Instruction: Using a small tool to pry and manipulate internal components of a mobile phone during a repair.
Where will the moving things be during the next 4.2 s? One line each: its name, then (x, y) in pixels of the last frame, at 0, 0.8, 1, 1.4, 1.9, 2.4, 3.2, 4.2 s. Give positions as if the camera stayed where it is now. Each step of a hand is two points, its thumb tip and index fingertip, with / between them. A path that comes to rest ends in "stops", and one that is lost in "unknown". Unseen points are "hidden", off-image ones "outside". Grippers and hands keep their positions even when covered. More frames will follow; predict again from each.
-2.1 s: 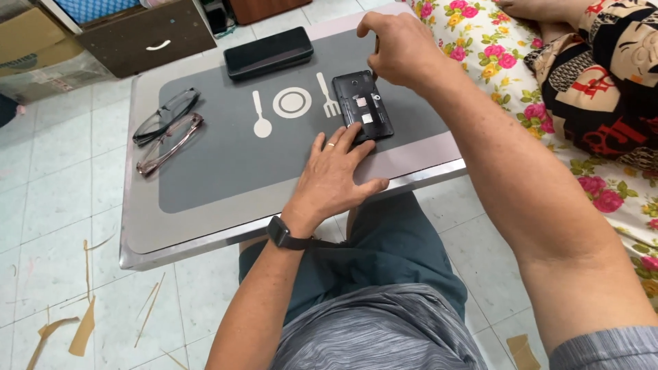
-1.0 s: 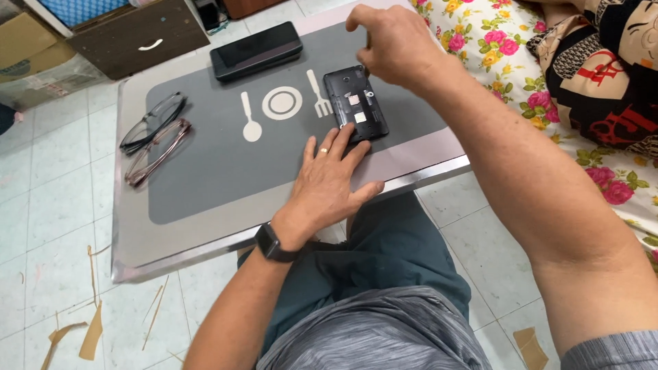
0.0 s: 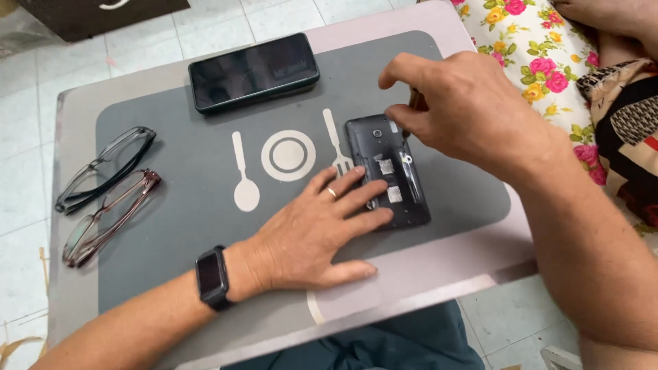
small brass precision screwdriver: (415, 101) (429, 106) (433, 104) (434, 107) (434, 107) (434, 107) (435, 100) (401, 69)
right hand: (401, 110)/(389, 83) (417, 119)/(394, 89) (409, 108)/(408, 79) (421, 112)/(405, 82) (410, 110)/(412, 86) (418, 111)/(405, 84) (412, 110)/(404, 73) (384, 87)/(374, 31)

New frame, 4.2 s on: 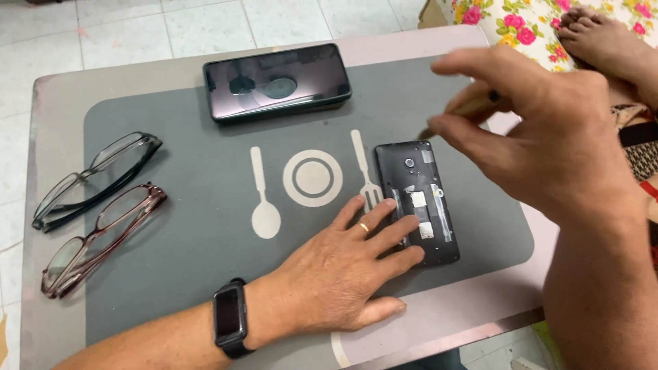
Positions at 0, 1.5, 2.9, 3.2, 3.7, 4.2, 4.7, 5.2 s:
black phone with back cover removed: (417, 203) (417, 203) (417, 203) (402, 169) (407, 204) (428, 227) (414, 214) (423, 208)
small brass precision screwdriver: (465, 110) (416, 115) (434, 107) (516, 113) (553, 220) (551, 240) stops
left hand: (397, 304)/(413, 255) (395, 305)/(413, 247) (401, 222)/(363, 205) (418, 170)/(387, 140) (420, 216)/(407, 199) (429, 253)/(433, 234) (413, 240)/(399, 252) (420, 235)/(408, 241)
right hand: (441, 124)/(443, 68) (406, 127)/(395, 81) (430, 107)/(435, 69) (538, 108)/(541, 94) (581, 216)/(583, 201) (583, 237)/(590, 215) (580, 243)/(585, 218) (579, 238)/(582, 215)

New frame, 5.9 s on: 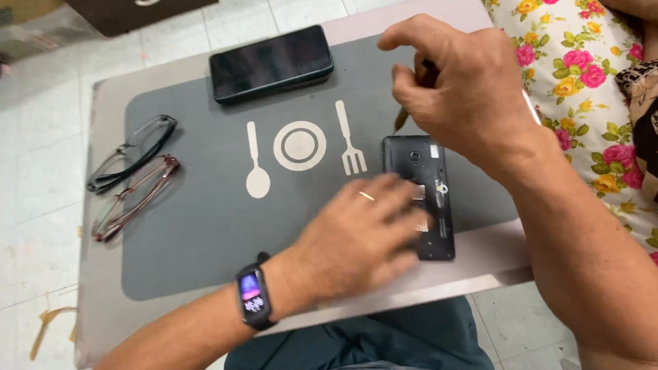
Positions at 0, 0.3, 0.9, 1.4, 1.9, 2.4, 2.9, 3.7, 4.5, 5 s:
black phone with back cover removed: (418, 197) (415, 196) (404, 196) (371, 194) (370, 195) (358, 196) (343, 195) (346, 193) stops
small brass precision screwdriver: (416, 92) (407, 105) (381, 106) (319, 112) (322, 116) (300, 116) (291, 114) stops
left hand: (408, 247)/(418, 215) (421, 263)/(442, 220) (420, 260)/(438, 214) (375, 261)/(391, 220) (372, 257)/(395, 227) (354, 258)/(380, 223) (345, 263)/(368, 233) (360, 276)/(373, 253) stops
right hand: (405, 67)/(389, 48) (401, 78)/(384, 61) (376, 108)/(350, 77) (306, 111)/(286, 90) (308, 115)/(291, 93) (306, 126)/(258, 100) (293, 120)/(253, 96) (280, 111)/(263, 89) (294, 113)/(247, 91) (297, 120)/(250, 95)

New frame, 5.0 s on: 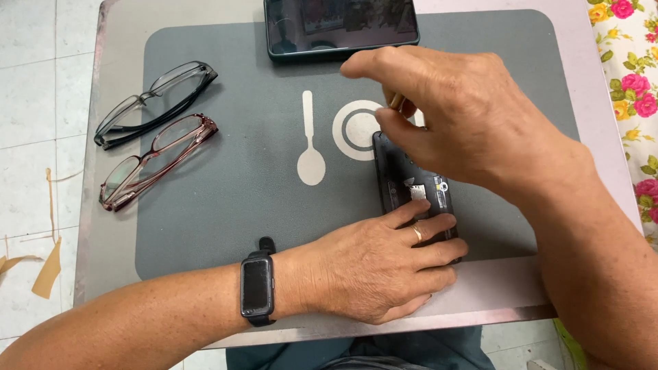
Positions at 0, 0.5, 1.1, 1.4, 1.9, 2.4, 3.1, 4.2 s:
small brass precision screwdriver: (396, 104) (398, 108) (401, 105) (401, 101) (405, 103) (398, 106) (400, 107) (465, 105)
left hand: (427, 293)/(444, 272) (422, 287)/(455, 264) (426, 289)/(454, 255) (429, 290)/(453, 256) (430, 292)/(452, 256) (429, 291)/(452, 258) stops
right hand: (392, 107)/(354, 67) (395, 121)/(354, 75) (399, 124)/(353, 68) (394, 115)/(359, 56) (379, 109)/(370, 62) (392, 105)/(358, 66) (398, 116)/(359, 66) (448, 113)/(431, 59)

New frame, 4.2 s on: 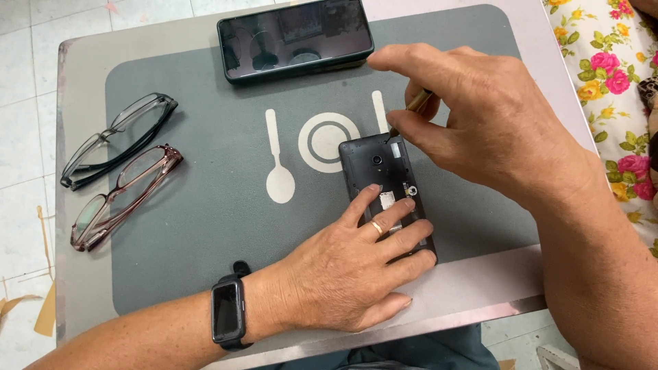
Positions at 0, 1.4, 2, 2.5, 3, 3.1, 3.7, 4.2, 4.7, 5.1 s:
right hand: (403, 113)/(375, 63) (396, 117)/(368, 67) (400, 125)/(363, 71) (411, 128)/(358, 72) (410, 124)/(359, 60) (409, 123)/(359, 60) (403, 121)/(361, 62) (398, 122)/(369, 72) (395, 122)/(392, 92) (393, 119)/(365, 66)

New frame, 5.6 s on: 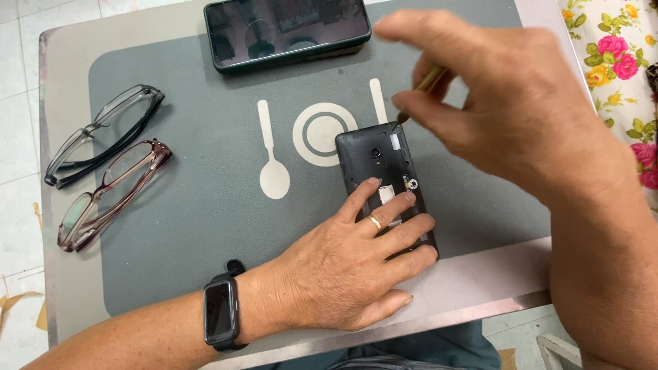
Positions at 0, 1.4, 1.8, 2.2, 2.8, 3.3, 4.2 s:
left hand: (407, 293)/(426, 256) (407, 293)/(426, 257) (407, 293)/(427, 257) (408, 293)/(427, 257) (407, 293)/(427, 256) (408, 294)/(427, 257) (394, 334)/(408, 283)
right hand: (409, 96)/(383, 28) (416, 99)/(412, 72) (424, 103)/(384, 63) (417, 97)/(379, 39) (408, 96)/(396, 47) (402, 96)/(400, 55) (426, 96)/(399, 33)

